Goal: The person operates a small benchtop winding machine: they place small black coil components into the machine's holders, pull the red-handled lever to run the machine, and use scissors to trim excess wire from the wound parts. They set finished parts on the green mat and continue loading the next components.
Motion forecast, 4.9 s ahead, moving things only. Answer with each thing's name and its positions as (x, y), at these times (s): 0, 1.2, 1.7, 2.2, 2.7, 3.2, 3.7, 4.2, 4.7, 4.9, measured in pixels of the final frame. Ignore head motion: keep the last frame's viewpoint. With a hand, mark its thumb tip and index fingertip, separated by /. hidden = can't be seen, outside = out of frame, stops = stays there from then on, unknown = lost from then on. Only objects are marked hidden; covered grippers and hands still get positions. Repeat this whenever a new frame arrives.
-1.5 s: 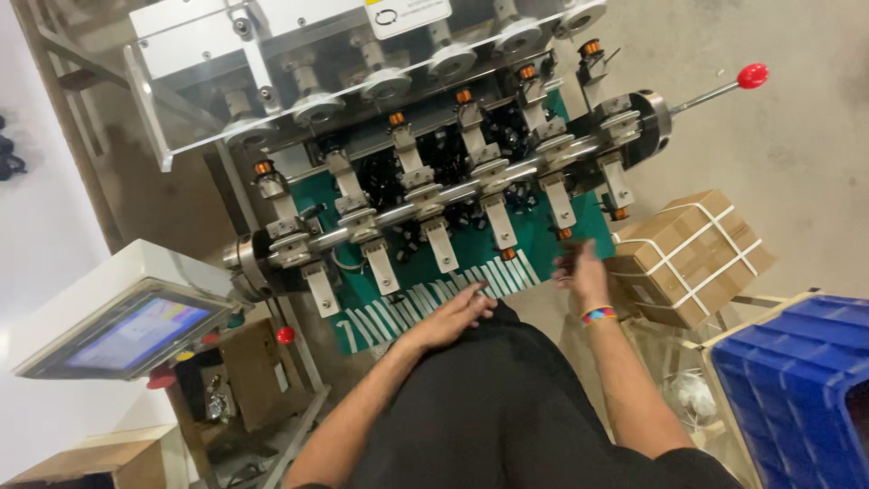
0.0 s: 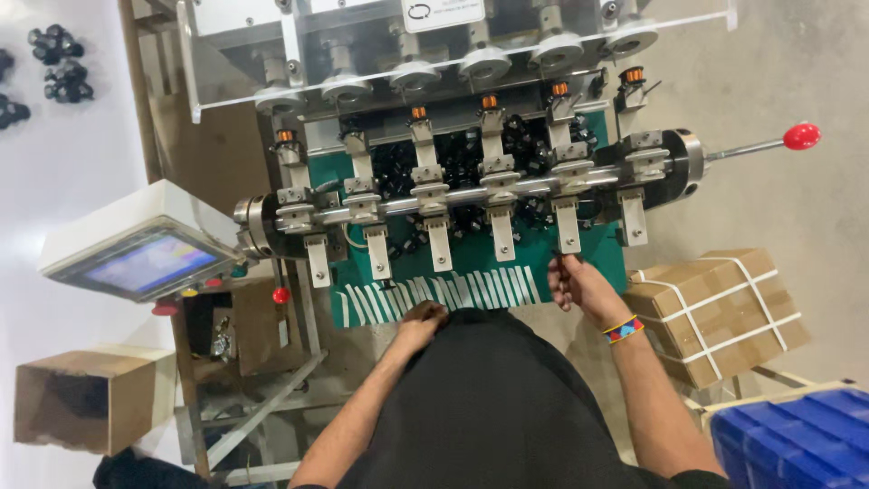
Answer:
handful of black plastic bobbins: hidden hidden hidden (479, 276) (481, 288) (549, 290) (576, 287) (529, 288) (548, 288) (534, 288)
left hand: (444, 308)/(443, 310) (540, 227)/(508, 191) (523, 220)/(507, 200) (468, 241)/(483, 239) (496, 290)/(491, 279) (566, 297)/(568, 274) (591, 296)/(600, 264) (545, 291)/(536, 272) (558, 280)/(555, 269) (543, 274)/(538, 267)
right hand: (570, 253)/(552, 266) (608, 325)/(614, 328) (585, 346)/(586, 344) (523, 281)/(526, 269) (513, 283)/(511, 263) (578, 284)/(561, 280) (594, 286)/(585, 277) (610, 260)/(605, 255) (569, 289)/(559, 276) (548, 297)/(541, 281)

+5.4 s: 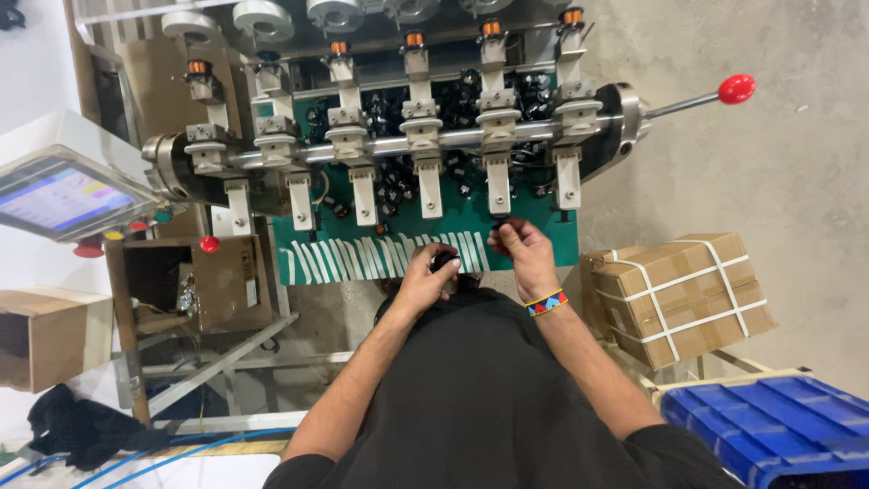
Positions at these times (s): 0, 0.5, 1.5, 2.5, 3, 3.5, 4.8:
handful of black plastic bobbins: (443, 262) (433, 273) (386, 265) (344, 282) (334, 295) (327, 297) hidden
black plastic bobbin: hidden hidden hidden (378, 235) (374, 238) (374, 238) (340, 51)
left hand: (457, 260)/(454, 251) (447, 259)/(439, 269) (397, 265)/(398, 252) (350, 282)/(352, 277) (327, 279)/(342, 282) (324, 278)/(330, 287) (311, 325)/(312, 327)
right hand: (506, 227)/(500, 224) (510, 223)/(504, 224) (452, 228)/(440, 226) (401, 241)/(399, 236) (397, 242)/(396, 235) (396, 239)/(395, 238) (283, 270)/(287, 265)

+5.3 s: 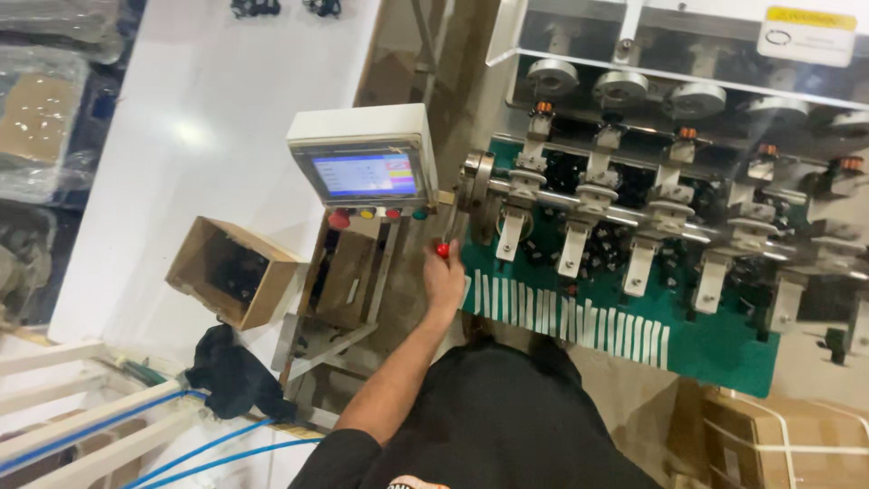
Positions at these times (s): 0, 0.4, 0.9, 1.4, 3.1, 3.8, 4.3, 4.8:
steel shaft with six coil holders: (665, 227) (669, 224) (672, 222) (681, 216) (695, 193) stops
clear hinged safety guard: (720, 48) (720, 48) (720, 48) (720, 48) (749, 48) outside stops
left hand: (456, 242)/(446, 243) (454, 235)/(447, 232) (458, 225)/(452, 220) (453, 220)/(451, 221) (400, 221)/(402, 216) (394, 233)/(396, 233) (398, 242)/(398, 243) (707, 114)/(657, 102)

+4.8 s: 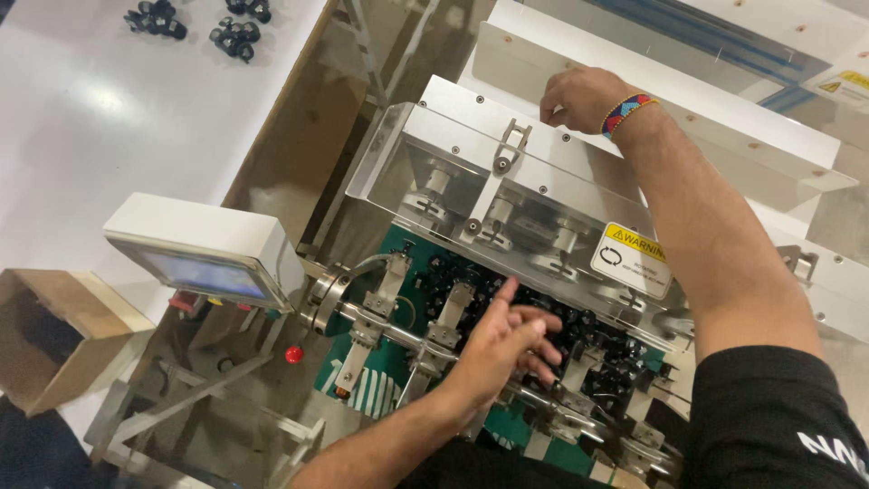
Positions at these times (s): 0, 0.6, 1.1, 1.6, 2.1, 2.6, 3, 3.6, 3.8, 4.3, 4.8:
left hand: (527, 320)/(505, 275) (507, 264)/(500, 241) (494, 252)/(502, 259) (509, 257)/(502, 245) (511, 257)/(504, 244) (512, 256)/(501, 238) (513, 256)/(499, 237) (513, 257)/(503, 240) (513, 257)/(503, 240) (515, 258)/(506, 239) (479, 284)/(479, 272)
right hand: (558, 116)/(550, 117) (562, 112)/(554, 109) (554, 118)/(546, 116) (552, 124)/(542, 124) (543, 128)/(537, 127) (553, 121)/(545, 121) (548, 124)/(538, 122) (558, 117)/(551, 116) (551, 119)/(545, 120) (544, 125)/(535, 122) (555, 92)/(550, 71)

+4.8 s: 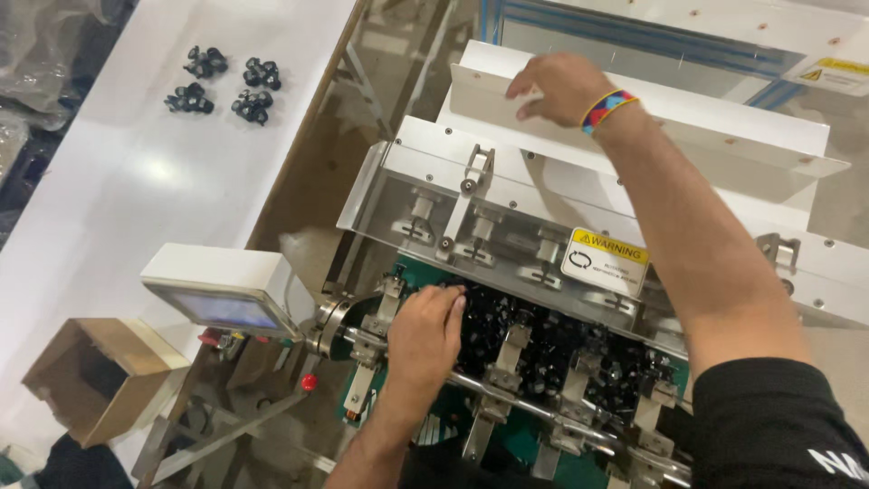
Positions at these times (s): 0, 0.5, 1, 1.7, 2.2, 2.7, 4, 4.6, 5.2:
clear hinged safety guard: (563, 251) (601, 262) (638, 124) (655, 130) (665, 126) stops
left hand: (458, 299)/(458, 288) (484, 260)/(479, 239) (471, 252)/(478, 246) (475, 287)/(501, 282) unknown
right hand: (519, 118)/(512, 100) (584, 340)/(579, 281) (757, 127)/(769, 118) (629, 175)/(643, 144) (436, 311)/(428, 304) outside (528, 363)/(496, 245) (467, 376)/(460, 275) (460, 274)/(457, 261)

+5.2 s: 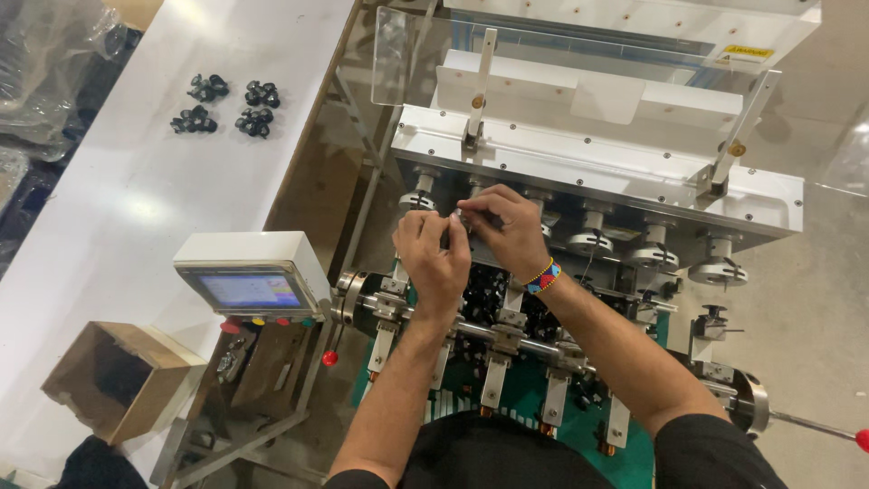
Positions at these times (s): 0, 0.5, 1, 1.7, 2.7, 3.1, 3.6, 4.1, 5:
left hand: (458, 216)/(452, 224) (471, 256)/(457, 252) (460, 272)/(454, 272) (482, 248)/(450, 218) (469, 287)/(465, 278) (466, 292)/(462, 282) stops
right hand: (468, 217)/(464, 206) (565, 145)/(565, 141) (812, 79)/(819, 79) (508, 192)/(509, 186) (501, 203)/(503, 200) (498, 198)/(497, 190) stops

